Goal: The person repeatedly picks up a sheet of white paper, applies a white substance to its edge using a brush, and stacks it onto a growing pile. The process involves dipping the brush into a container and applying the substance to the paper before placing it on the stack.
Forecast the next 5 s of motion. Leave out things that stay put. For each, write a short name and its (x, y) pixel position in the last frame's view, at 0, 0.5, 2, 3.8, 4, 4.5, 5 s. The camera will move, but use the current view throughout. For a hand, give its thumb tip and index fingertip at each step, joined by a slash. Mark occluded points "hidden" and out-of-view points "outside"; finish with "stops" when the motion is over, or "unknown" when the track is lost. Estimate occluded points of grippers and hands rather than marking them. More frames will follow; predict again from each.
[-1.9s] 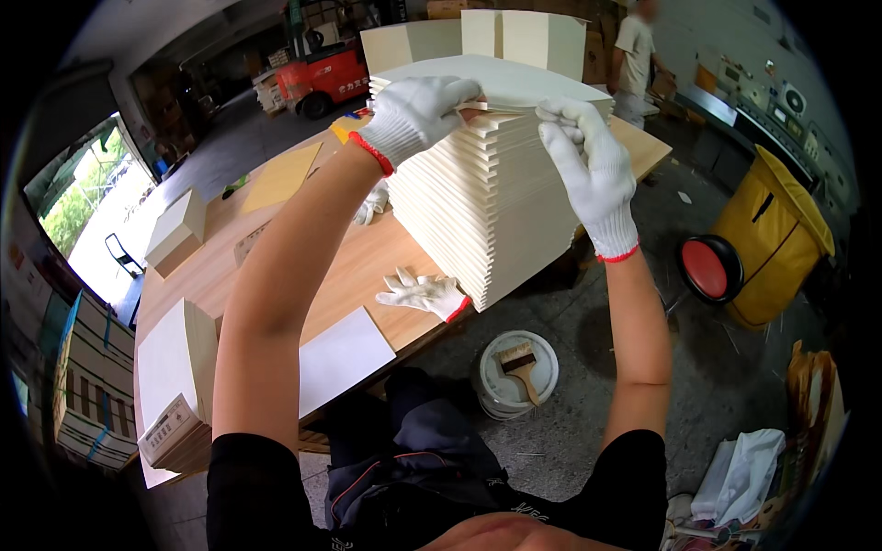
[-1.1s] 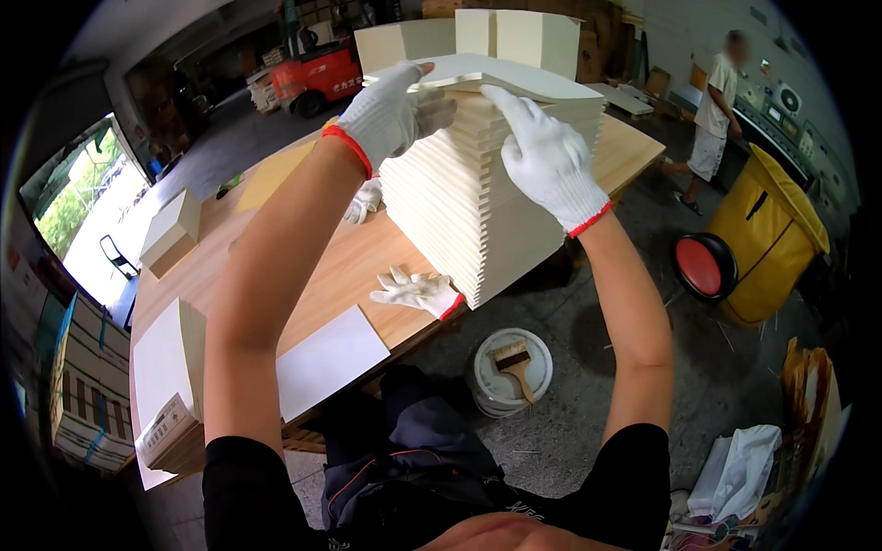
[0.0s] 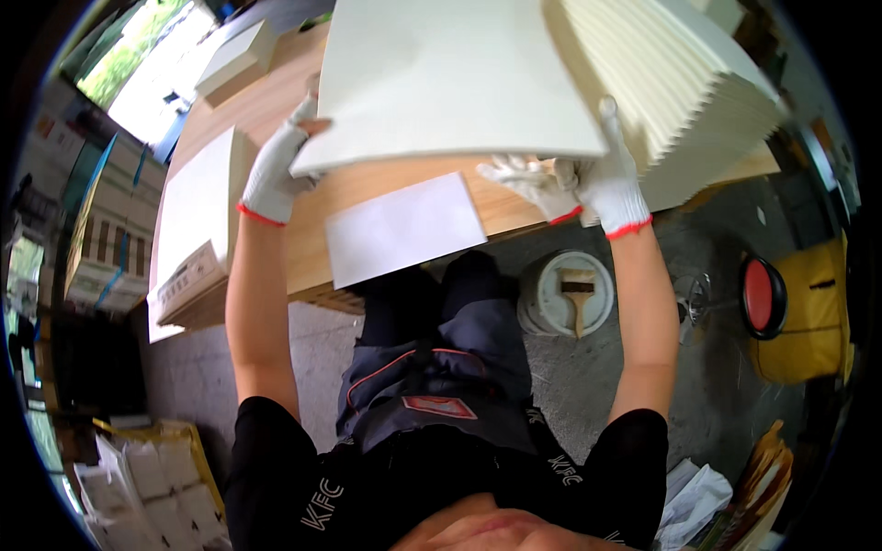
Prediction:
white paper pad: (448, 76) (380, 173) (375, 171) (372, 153) stops
white work glove with red cuff: (535, 186) (535, 186) (535, 186) (535, 186) (546, 181) (345, 250) (430, 225)
brown printed label strip with white back: (405, 227) (405, 227) (388, 253) (380, 218) (382, 213) (406, 206) (370, 220)
left hand: (318, 116)/(334, 106) (326, 232)/(313, 213) (348, 277)/(323, 251) (347, 235)/(396, 212) (351, 231)/(414, 212) (368, 222)/(416, 212) (358, 230)/(419, 214)
right hand: (602, 101)/(545, 121) (456, 185)/(472, 179) (455, 232)/(475, 186) (422, 199)/(435, 190) (484, 175)/(475, 151) (372, 248)/(364, 243) (445, 221)/(441, 216)

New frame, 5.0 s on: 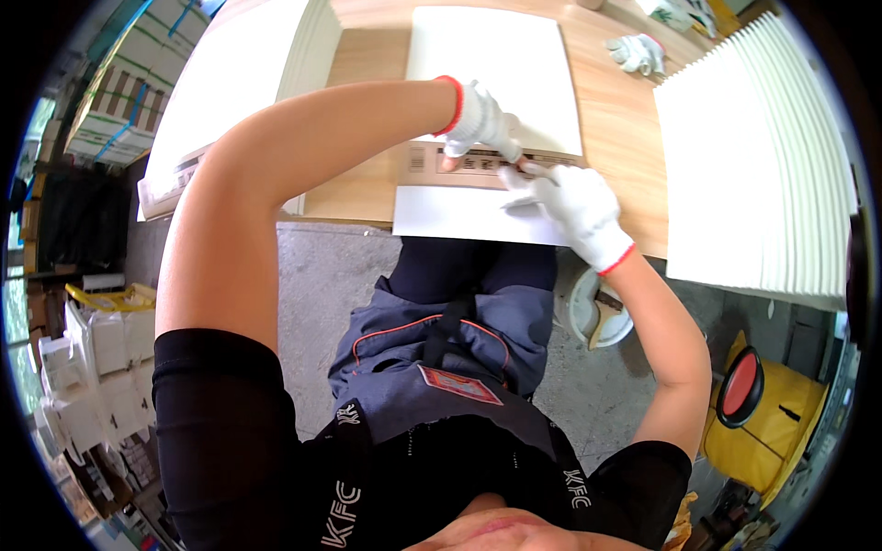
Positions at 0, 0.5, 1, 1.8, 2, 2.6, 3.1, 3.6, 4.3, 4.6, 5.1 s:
white paper pad: (499, 76) (496, 83) (491, 75) (209, 61) (225, 88) (235, 69) stops
white paper pad: hidden hidden hidden hidden hidden (834, 159) (834, 159) hidden hidden (703, 46) (488, 99)
white work glove with red cuff: (531, 190) (652, 219) stops
brown printed label strip with white back: (480, 165) (492, 164) (499, 147) (188, 163) (217, 158) (195, 167) stops
left hand: (444, 159)/(520, 170) (423, 191)/(438, 182) (423, 132)/(432, 133) (138, 175)/(141, 161) (168, 172)/(168, 171) (206, 102)/(176, 55) (814, 214)/(846, 211) (843, 195)/(842, 194) unknown
right hand: (545, 190)/(542, 183) (573, 193)/(574, 164) (587, 125)/(584, 129) (306, 44)/(316, 50) (291, 76)/(321, 79) (293, 103)/(316, 87) (534, 222)/(544, 202) (797, 318)/(814, 296) (833, 318)/(845, 308) (765, 237)/(734, 211) (577, 154)/(577, 155)

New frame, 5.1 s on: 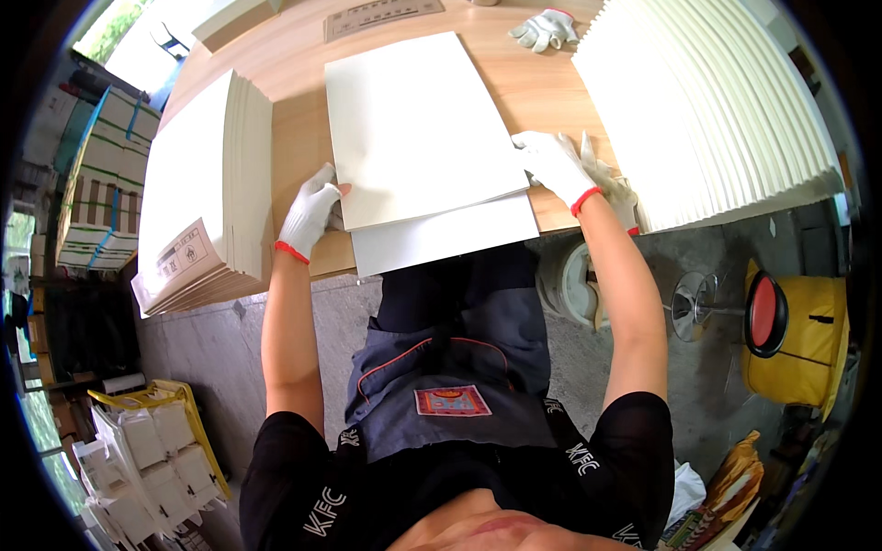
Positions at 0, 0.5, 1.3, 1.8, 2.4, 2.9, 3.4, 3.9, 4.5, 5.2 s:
white paper pad: (418, 127) (416, 132) (412, 129) (414, 130) (410, 127) (409, 117) (413, 103) (410, 101) (407, 100) (410, 120)
white work glove with red cuff: (613, 190) (613, 190) (613, 190) (613, 190) (613, 190) (613, 190) (613, 190) (466, 194) (346, 226) (600, 188)
brown printed label strip with white back: (445, 234) (445, 239) (442, 237) (440, 237) (442, 229) (429, 188) (425, 185) (417, 193) (441, 182) (426, 195)
left hand: (345, 187)/(337, 169) (376, 253)/(343, 213) (377, 251)/(341, 212) (373, 251)/(341, 214) (393, 255)/(398, 215) (387, 202)/(368, 193) (383, 197)/(464, 187) (393, 195)/(460, 186) (381, 182)/(460, 188) (356, 231)/(364, 222)
right hand: (509, 150)/(511, 151) (499, 209)/(526, 160) (499, 209)/(525, 160) (499, 210)/(524, 160) (489, 208)/(506, 162) (471, 165)/(492, 158) (487, 159)/(494, 141) (474, 206)/(470, 199) (358, 228)/(360, 222) (507, 191)/(502, 168)

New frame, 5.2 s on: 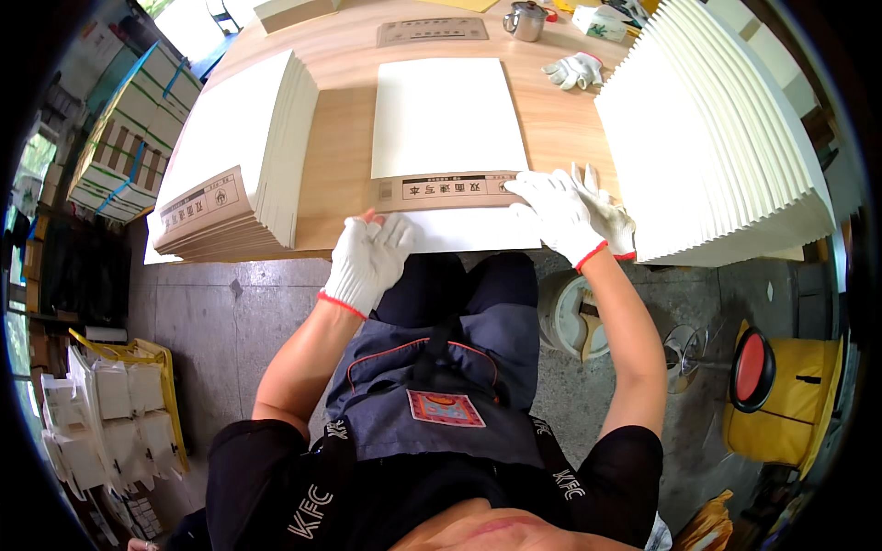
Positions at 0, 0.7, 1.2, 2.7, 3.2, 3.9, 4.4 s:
white paper pad: (445, 124) (433, 119) (193, 123) (228, 129) stops
white paper pad: hidden hidden hidden (803, 141) (802, 134) (809, 140) (789, 104)
brown printed label strip with white back: (448, 190) (437, 169) (201, 196) (198, 206) stops
left hand: (375, 218)/(383, 213) (373, 165)/(368, 146) (148, 209)/(150, 199) (768, 142)/(772, 121) (765, 118)/(769, 109) (769, 65)/(754, 67) (758, 72)/(760, 85)
right hand: (518, 205)/(516, 184) (519, 131)/(509, 132) (291, 96)/(299, 98) (551, 290)/(553, 260) (762, 269)/(765, 244) (781, 191)/(798, 161) (813, 236)/(825, 208)

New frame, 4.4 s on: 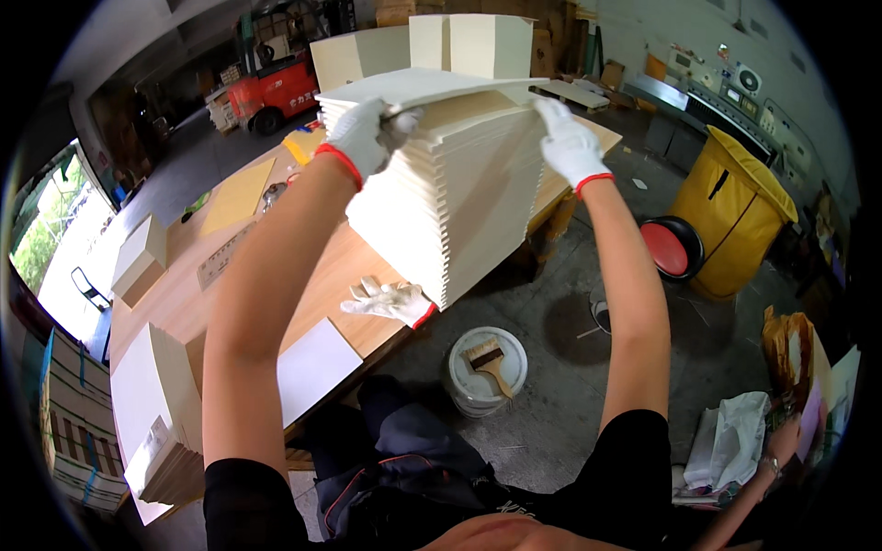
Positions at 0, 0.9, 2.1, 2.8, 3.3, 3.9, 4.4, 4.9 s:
white paper pad: (427, 87) (260, 338) (254, 339) stops
brown printed label strip with white back: (317, 368) (317, 368) (321, 399) (318, 399) (319, 398) stops
left hand: (379, 104)/(395, 107) (248, 402)/(238, 392) (280, 431)/(252, 410) (277, 430)/(251, 409) (279, 431)/(251, 409) (276, 431)/(252, 413) (278, 430)/(253, 403) (285, 427)/(276, 398)
right hand: (549, 132)/(538, 100) (324, 325)/(342, 323) (351, 358)/(347, 325) (345, 361)/(347, 324) (347, 361)/(347, 323) (345, 362)/(346, 326) (345, 361)/(347, 324) (337, 359)/(343, 323)

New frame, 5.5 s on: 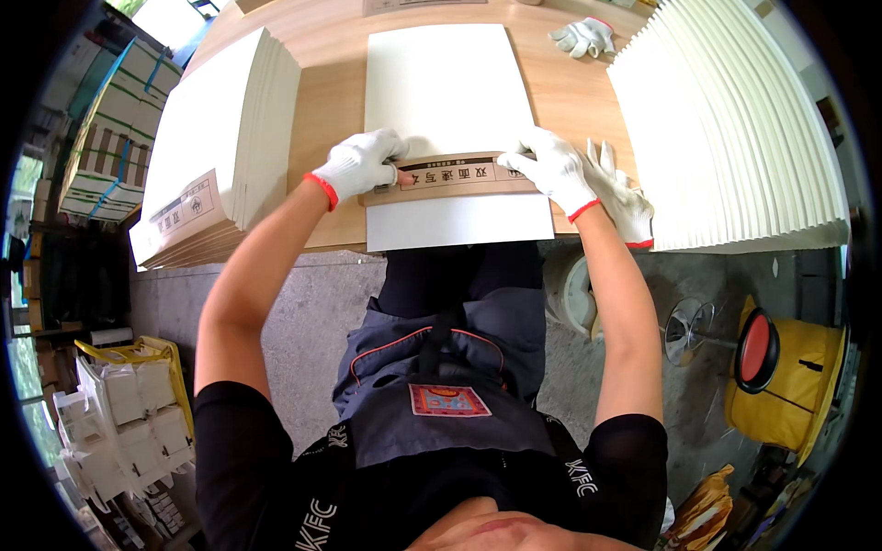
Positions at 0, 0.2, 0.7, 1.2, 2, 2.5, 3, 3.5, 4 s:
white paper pad: (444, 101) (444, 90) (446, 90) (447, 86) (449, 99) (445, 97) (424, 99) (155, 135) (188, 143)
white work glove with red cuff: (622, 197) (622, 197) (526, 181) (358, 203) (659, 199) (616, 182) stops
brown printed label strip with white back: (452, 176) (452, 174) (449, 179) (472, 176) (458, 173) (448, 169) (435, 151) (159, 218) (187, 217)
left hand: (408, 184)/(395, 160) (400, 178)/(455, 157) (406, 171)/(476, 169) (426, 173)/(489, 173) (449, 213)/(474, 188) (381, 185)/(389, 181) (352, 149)/(348, 139) (116, 229)/(118, 216) (153, 231)/(149, 224)
right hand: (501, 161)/(520, 159) (499, 160)/(517, 158) (543, 191)/(538, 177) (387, 206)/(382, 200) (583, 167)/(579, 143) (528, 177)/(529, 163) (521, 106)/(511, 103) (254, 77)/(263, 72) (241, 129)/(262, 121)

